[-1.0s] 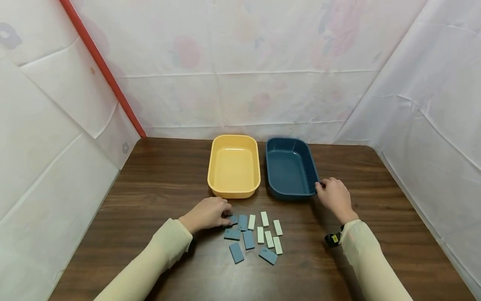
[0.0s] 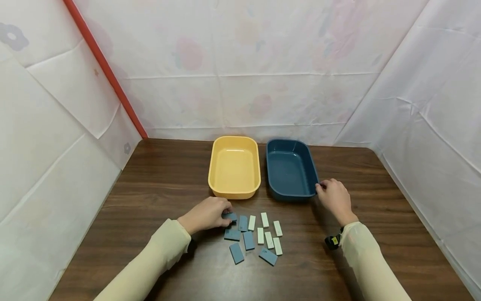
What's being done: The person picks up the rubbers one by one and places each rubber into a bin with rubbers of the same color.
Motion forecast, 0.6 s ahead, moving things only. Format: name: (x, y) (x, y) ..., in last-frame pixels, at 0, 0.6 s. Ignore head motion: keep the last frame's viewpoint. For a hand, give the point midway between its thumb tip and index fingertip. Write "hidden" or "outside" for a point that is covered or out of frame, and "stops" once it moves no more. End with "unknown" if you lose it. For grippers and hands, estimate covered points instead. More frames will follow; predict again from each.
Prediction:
blue-gray rubber: (231, 217) (229, 185)
left hand: (224, 219) (224, 187)

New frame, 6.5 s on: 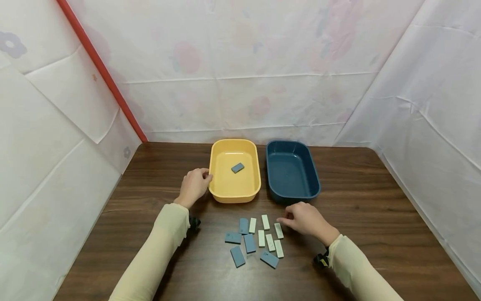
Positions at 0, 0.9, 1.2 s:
right hand: (277, 223) (275, 233) (275, 232)

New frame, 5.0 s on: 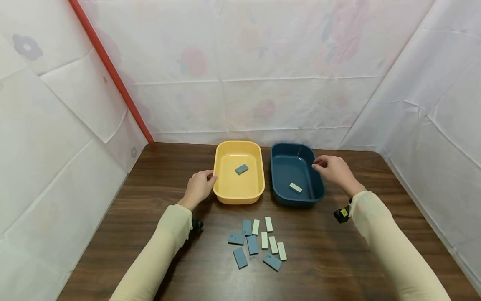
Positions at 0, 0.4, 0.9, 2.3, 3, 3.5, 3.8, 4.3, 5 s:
left hand: (209, 174) (209, 174) (208, 174) (213, 173) (238, 202) (245, 222) (245, 230) stops
right hand: (308, 166) (317, 173) (319, 185) (318, 189) stops

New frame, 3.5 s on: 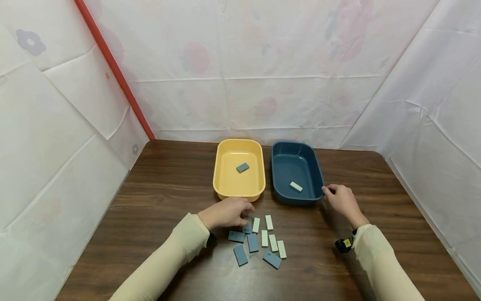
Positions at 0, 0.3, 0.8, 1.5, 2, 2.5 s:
blue-gray rubber: (248, 226) (248, 225) (249, 225) (249, 224) (249, 214) (236, 180)
left hand: (245, 220) (245, 228) (243, 228) (245, 227) (247, 216) (233, 181)

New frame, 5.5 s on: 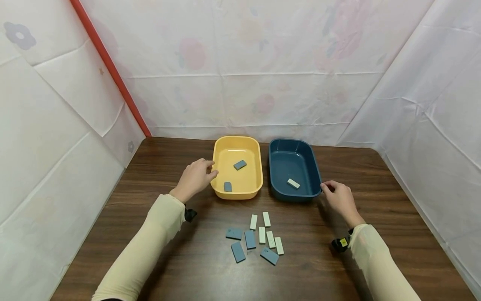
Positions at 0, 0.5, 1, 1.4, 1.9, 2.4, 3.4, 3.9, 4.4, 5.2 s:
right hand: (317, 185) (317, 185) (317, 185) (320, 182) (312, 176) (295, 184) (264, 211) (259, 222) (258, 223) (259, 217)

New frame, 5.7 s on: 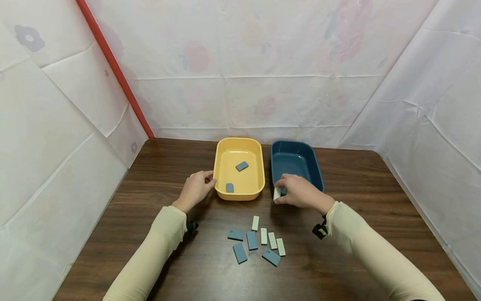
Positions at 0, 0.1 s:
pale green rubber: (277, 194) (280, 183)

